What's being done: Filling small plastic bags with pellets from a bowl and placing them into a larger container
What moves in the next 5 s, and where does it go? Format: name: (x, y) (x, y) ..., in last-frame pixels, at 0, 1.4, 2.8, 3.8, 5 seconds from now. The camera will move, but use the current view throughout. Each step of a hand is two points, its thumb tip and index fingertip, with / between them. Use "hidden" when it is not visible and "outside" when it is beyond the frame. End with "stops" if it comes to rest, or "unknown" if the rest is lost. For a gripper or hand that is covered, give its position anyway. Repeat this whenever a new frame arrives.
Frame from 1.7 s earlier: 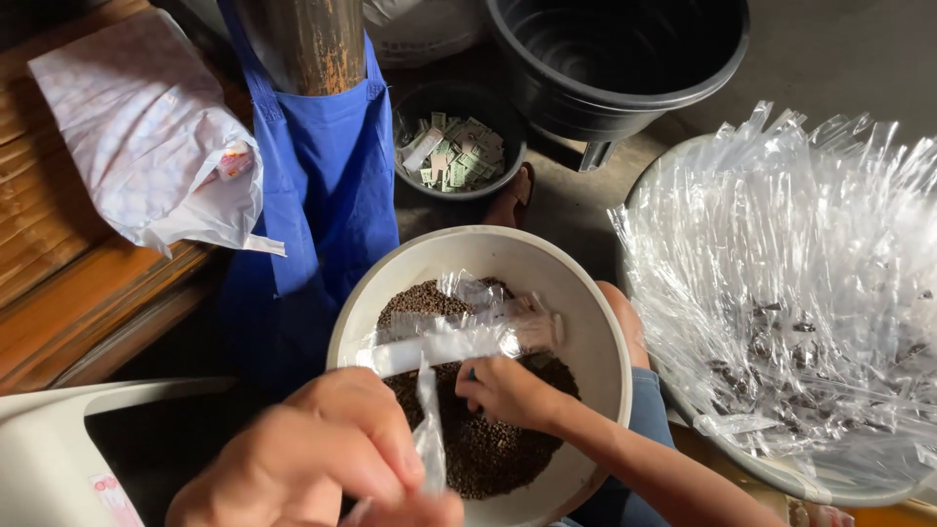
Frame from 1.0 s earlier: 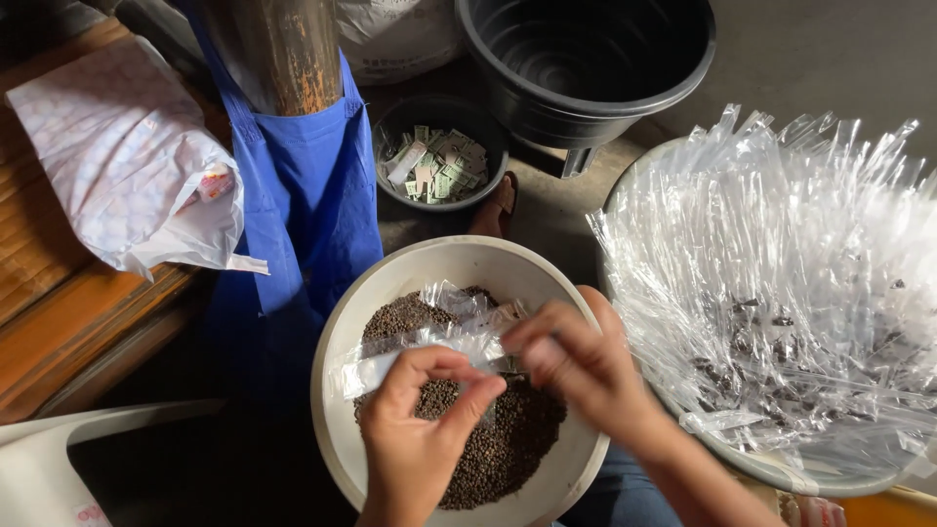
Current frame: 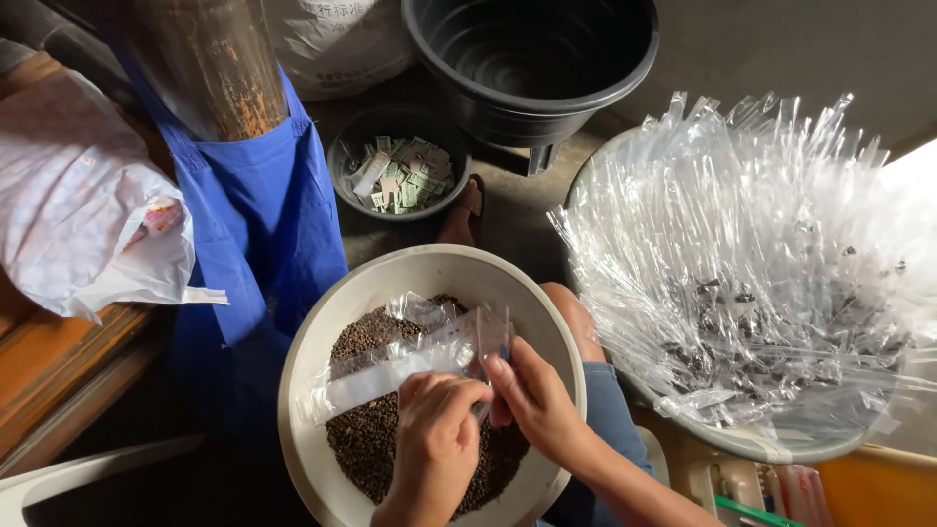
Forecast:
small blue-handled spoon: (504, 353) hidden (514, 350) hidden (525, 449)
small clear plastic bag: hidden hidden (464, 436) (437, 434) (420, 374)
left hand: (467, 409)/(486, 394) (494, 387)/(503, 383) (504, 442)/(470, 404) (429, 399)/(422, 360) (335, 309)/(333, 304)
right hand: (491, 365)/(492, 379) (699, 331)/(717, 303) (519, 338)/(496, 361) (446, 483)/(458, 488) (503, 453)/(495, 442)

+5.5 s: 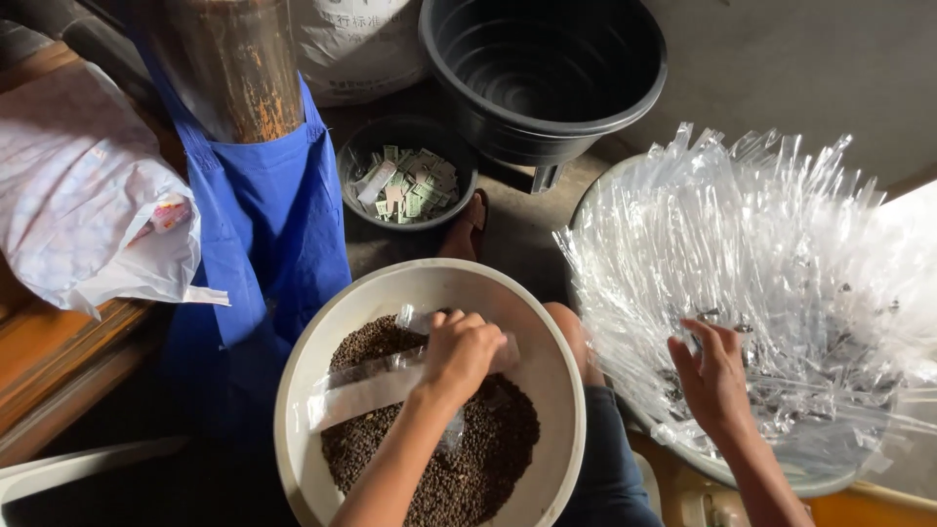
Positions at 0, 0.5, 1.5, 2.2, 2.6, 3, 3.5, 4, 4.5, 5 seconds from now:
small blue-handled spoon: hidden hidden hidden (481, 492) (488, 366) (516, 388) (509, 450) (556, 403) (595, 364) (534, 376)
small clear plastic bag: hidden (415, 425) (439, 419) (438, 449) (470, 394) (473, 405) (425, 387) hidden hidden hidden
small clear plastic bag: hidden hidden hidden hidden hidden hidden hidden hidden (469, 326) (464, 360)
left hand: (499, 339)/(494, 350) (482, 407)/(480, 385) (460, 414)/(425, 383) (421, 379)/(431, 357) (450, 414)/(461, 410) (461, 426)/(453, 425) (374, 341)/(387, 350) (497, 321)/(498, 313) (468, 313)/(470, 304) (472, 362)/(452, 319)
right hand: (673, 345)/(685, 321) (436, 408)/(420, 413) (435, 465)/(430, 450) (467, 500)/(451, 498) (471, 380)/(485, 377) (495, 406)/(490, 410) (480, 441)/(482, 446) (696, 347)/(695, 343) (606, 346)/(583, 359) (538, 358)/(524, 343)

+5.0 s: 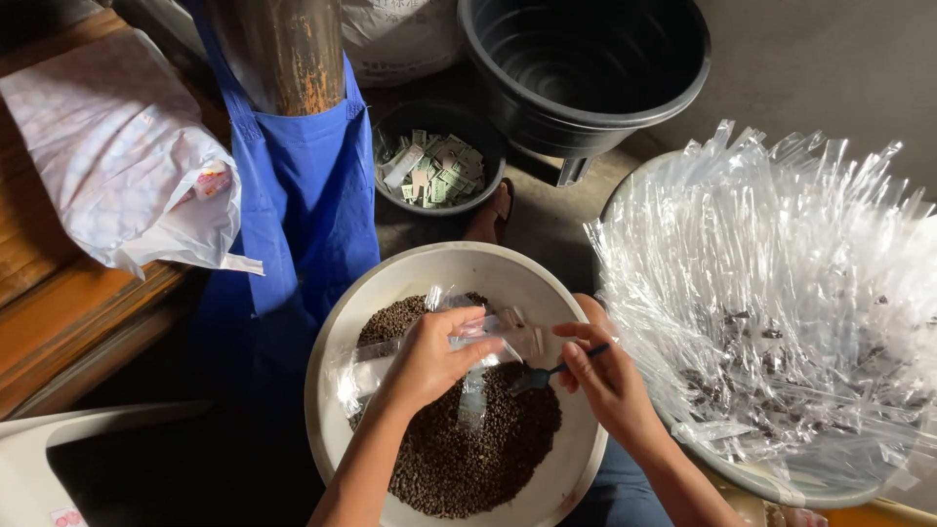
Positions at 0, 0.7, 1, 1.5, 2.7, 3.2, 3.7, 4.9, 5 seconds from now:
small blue-handled spoon: (562, 367) (512, 362) (491, 370) (454, 397) (511, 381) (510, 383) (604, 335) (525, 360) (530, 360)
small clear plastic bag: (493, 347) (464, 358) (441, 371) (431, 425) (466, 404) (474, 449) (504, 422) (507, 375) (498, 377)
left hand: (502, 349)/(483, 306) (503, 346)/(492, 305) (476, 359)/(477, 352) (434, 451)/(355, 421) (506, 409)/(504, 397) (507, 459)/(439, 445) (538, 442)/(506, 399) (487, 396)/(507, 396) (485, 380)/(482, 373)
right hand: (568, 349)/(553, 334) (484, 368)/(473, 374) (464, 382)/(453, 381) (455, 419)/(448, 427) (490, 418)/(478, 414) (503, 394)/(505, 410) (624, 314)/(594, 334) (500, 365)/(522, 368) (498, 370)/(507, 365)

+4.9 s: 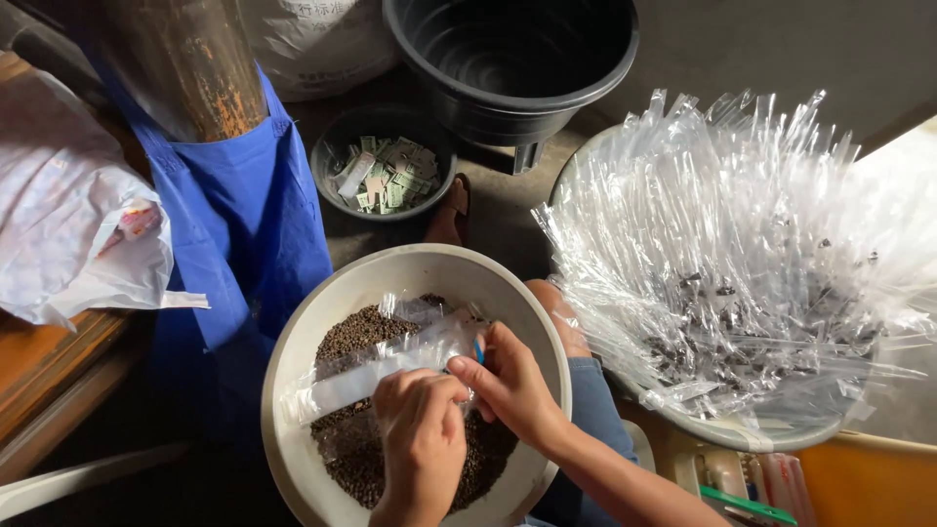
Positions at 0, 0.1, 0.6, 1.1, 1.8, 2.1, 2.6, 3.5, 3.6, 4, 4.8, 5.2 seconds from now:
small blue-handled spoon: (479, 356) (483, 355) (511, 370) (595, 372) (512, 387) (455, 406) (475, 368) (442, 422) (438, 429) (569, 316) (478, 403) hidden
small clear plastic bag: (461, 373) (452, 377) (465, 386) (485, 315) hidden hidden hidden hidden hidden hidden hidden hidden
small clear plastic bag: hidden hidden hidden hidden (463, 365) (437, 385) (429, 431) (445, 398) (406, 407) (482, 373) (438, 395) (455, 388)
left hand: (444, 397)/(460, 395) (440, 381)/(434, 375) (475, 426)/(476, 392) (412, 304)/(405, 284) (463, 362)/(467, 342) (437, 364)/(436, 348) (465, 489)/(421, 472) (448, 388)/(412, 367) (435, 398)/(386, 387) (440, 404)/(449, 421) (428, 393)/(423, 373) (485, 434)/(466, 387)
right hand: (455, 364)/(477, 364) (451, 370)/(461, 364) (477, 384)/(479, 385) (568, 360)/(572, 365) (514, 368)/(491, 352) (449, 394)/(446, 401) (456, 388)/(462, 399) (443, 431)/(437, 412) (429, 457)/(419, 443) (540, 321)/(535, 332) (445, 425)/(451, 421) (468, 384)/(471, 372)

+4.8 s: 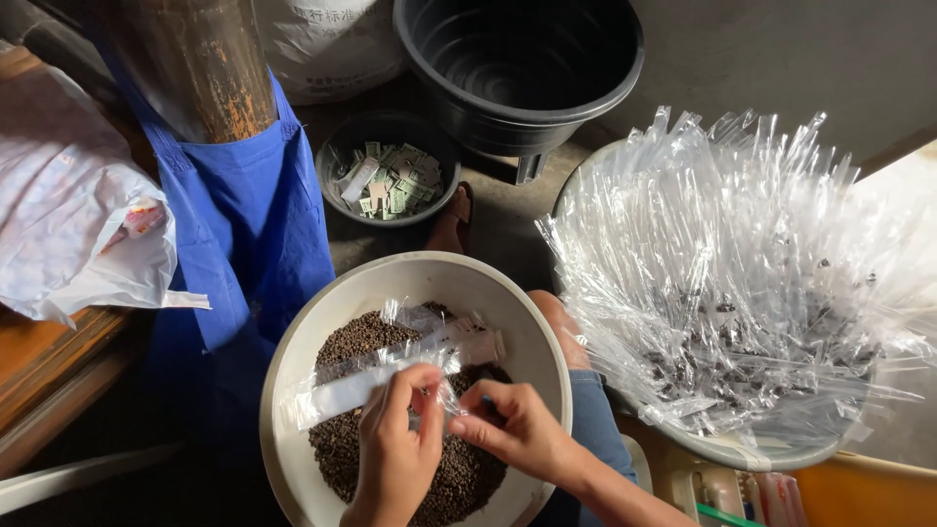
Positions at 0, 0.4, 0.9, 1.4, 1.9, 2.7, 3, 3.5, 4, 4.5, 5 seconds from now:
small blue-handled spoon: (488, 407) hidden hidden hidden hidden (505, 393) (500, 384) (495, 372) (490, 363) (515, 380) (578, 391)
small clear plastic bag: (448, 398) (466, 392) (496, 322) hidden hidden hidden hidden hidden hidden hidden hidden
small clear plastic bag: hidden hidden hidden hidden hidden (479, 444) (426, 421) (462, 373) (467, 386) (475, 410) (499, 340)
left hand: (438, 396)/(434, 376) (494, 438)/(476, 391) (426, 280)/(433, 271) (482, 312)/(482, 312) (473, 412)/(460, 394) (510, 456)/(470, 411) (453, 403)/(408, 391) (422, 369)/(429, 362) (457, 392)/(460, 381) (471, 423)/(476, 401) (430, 288)/(433, 279)
right hand: (455, 429)/(460, 424) (479, 388)/(481, 376) (570, 392)/(566, 389) (673, 322)/(652, 315) (444, 410)/(454, 413) (503, 371)/(495, 398) (439, 465)/(436, 457) (512, 389)/(508, 390) (466, 370)/(481, 362) (487, 393)/(489, 405) (559, 394)/(557, 387)

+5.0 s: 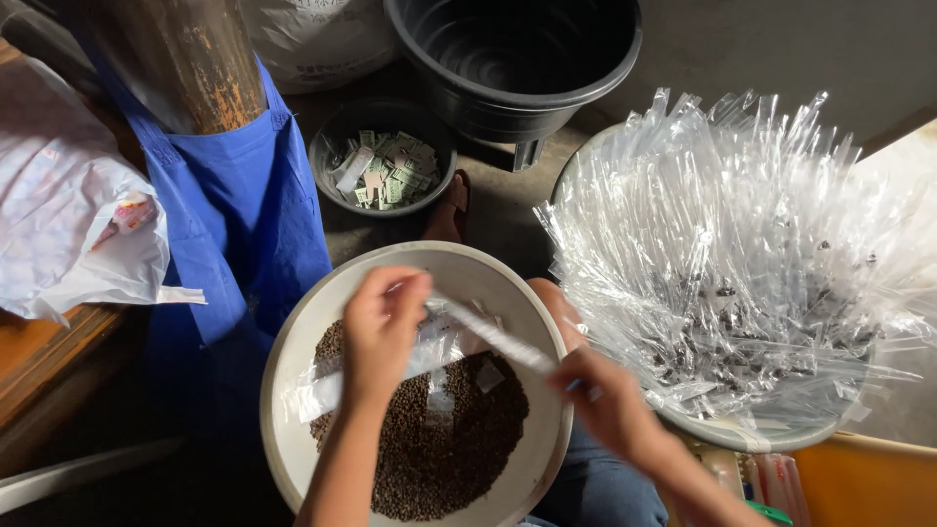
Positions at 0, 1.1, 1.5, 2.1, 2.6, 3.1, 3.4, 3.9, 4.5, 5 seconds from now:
small blue-handled spoon: (575, 386) (484, 405) (445, 413) (479, 381) (493, 355) (495, 358) (495, 360) (496, 362) (500, 374) hidden
small clear plastic bag: hidden hidden (431, 405) (417, 467) (472, 410) (470, 408) (459, 400) (474, 396) (470, 380) (569, 280)
left hand: (425, 284)/(428, 275) (432, 524)/(423, 497) (442, 381)/(443, 368) (451, 437)/(401, 435) (486, 421)/(463, 397) (495, 420)/(485, 393) (406, 358)/(414, 352) (457, 398)/(464, 388) (482, 409)/(479, 402) (464, 288)/(459, 270)
right hand: (557, 389)/(554, 382) (448, 400)/(449, 404) (443, 410)/(446, 419) (470, 374)/(474, 404) (518, 347)/(500, 363) (479, 396)/(474, 391) (478, 424)/(483, 420) (467, 369)/(481, 366) (477, 389)/(474, 354) (627, 342)/(617, 339)

